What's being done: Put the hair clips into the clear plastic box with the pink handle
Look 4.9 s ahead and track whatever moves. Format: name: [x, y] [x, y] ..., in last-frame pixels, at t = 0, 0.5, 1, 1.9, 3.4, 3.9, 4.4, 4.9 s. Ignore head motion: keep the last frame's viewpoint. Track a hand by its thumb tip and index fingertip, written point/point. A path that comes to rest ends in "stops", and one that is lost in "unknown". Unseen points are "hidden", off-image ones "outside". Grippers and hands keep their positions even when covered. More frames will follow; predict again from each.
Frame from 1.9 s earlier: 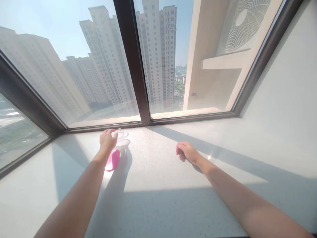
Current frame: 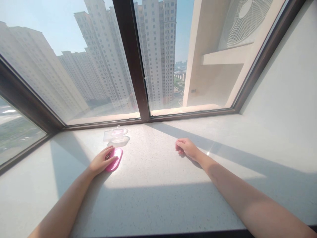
clear plastic box with pink handle: [114, 135] [114, 135] [114, 135] [114, 135] [160, 141] [167, 142] [164, 141] [164, 142]
pink oval tray: [114, 159] [126, 166] [142, 172] [145, 171] stops
bunch of assorted hair clips: [109, 155] [120, 160] [125, 161] [133, 163] stops
left hand: [117, 156]/[116, 150] [128, 162]/[128, 152] [144, 168]/[144, 157] [132, 166]/[130, 156] [159, 150]/[159, 150] [169, 156]/[170, 151] [160, 152]/[161, 153] [156, 152]/[155, 142]
right hand: [176, 144]/[177, 149] [176, 144]/[177, 149] [176, 144]/[177, 149] [176, 144]/[178, 149] [179, 136]/[177, 136] [176, 141]/[174, 136] [175, 143]/[173, 136] [174, 148]/[170, 140]

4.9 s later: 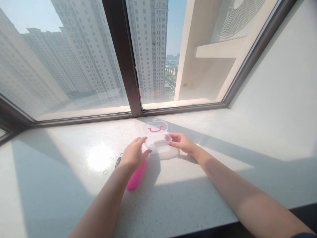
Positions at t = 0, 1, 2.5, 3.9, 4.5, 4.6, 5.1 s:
left hand: [149, 150]/[148, 138] [148, 149]/[147, 138] [135, 136]/[133, 134] [126, 166]/[123, 162] [121, 161]/[125, 154] [121, 161]/[126, 155] [124, 158]/[123, 159]
right hand: [169, 144]/[164, 136] [168, 147]/[165, 134] [174, 131]/[173, 127] [180, 128]/[178, 131] stops

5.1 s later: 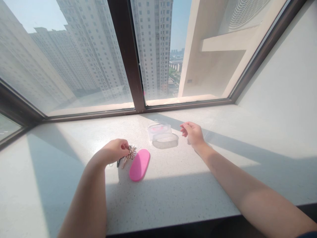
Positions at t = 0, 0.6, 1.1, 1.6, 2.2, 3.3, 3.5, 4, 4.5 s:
brown bow-shaped hair clip: [131, 153] [148, 145] [160, 144] [158, 139] [158, 139] [157, 136] stops
brown bow-shaped hair clip: [133, 151] [151, 145] [164, 144] [168, 134] [168, 143] [168, 133] [168, 140] [167, 133] [168, 136]
left hand: [129, 152]/[128, 153] [146, 144]/[145, 147] [161, 145]/[161, 149] [155, 137]/[155, 145] [154, 135]/[156, 144] [162, 143]/[159, 143] [162, 143]/[160, 143] [160, 141]/[162, 145] [160, 141]/[161, 142]
right hand: [184, 124]/[181, 127] [176, 134]/[173, 131] [166, 149]/[165, 149] [173, 136]/[169, 136] [169, 145]/[168, 147] [167, 140]/[165, 138] [166, 145]/[165, 143] [168, 141]/[163, 139] [167, 145]/[164, 143]

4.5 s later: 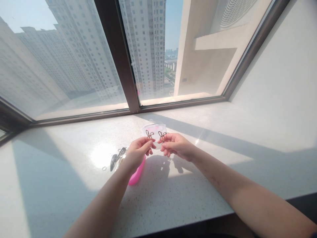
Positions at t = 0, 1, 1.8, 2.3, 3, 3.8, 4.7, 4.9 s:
left hand: [154, 142]/[156, 143] [153, 141]/[156, 145] [153, 142]/[155, 147] stops

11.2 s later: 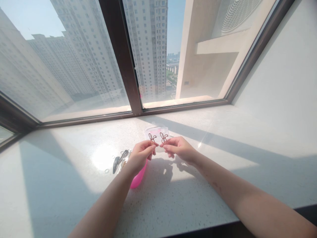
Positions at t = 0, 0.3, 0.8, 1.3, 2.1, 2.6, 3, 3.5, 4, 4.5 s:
left hand: [156, 146]/[159, 148] [156, 146]/[160, 148] [156, 146]/[159, 148] [156, 146]/[159, 148] [156, 146]/[158, 150] [156, 146]/[157, 150] [156, 146]/[158, 149] [156, 146]/[158, 144] [156, 146]/[154, 144] [157, 147]/[155, 145]

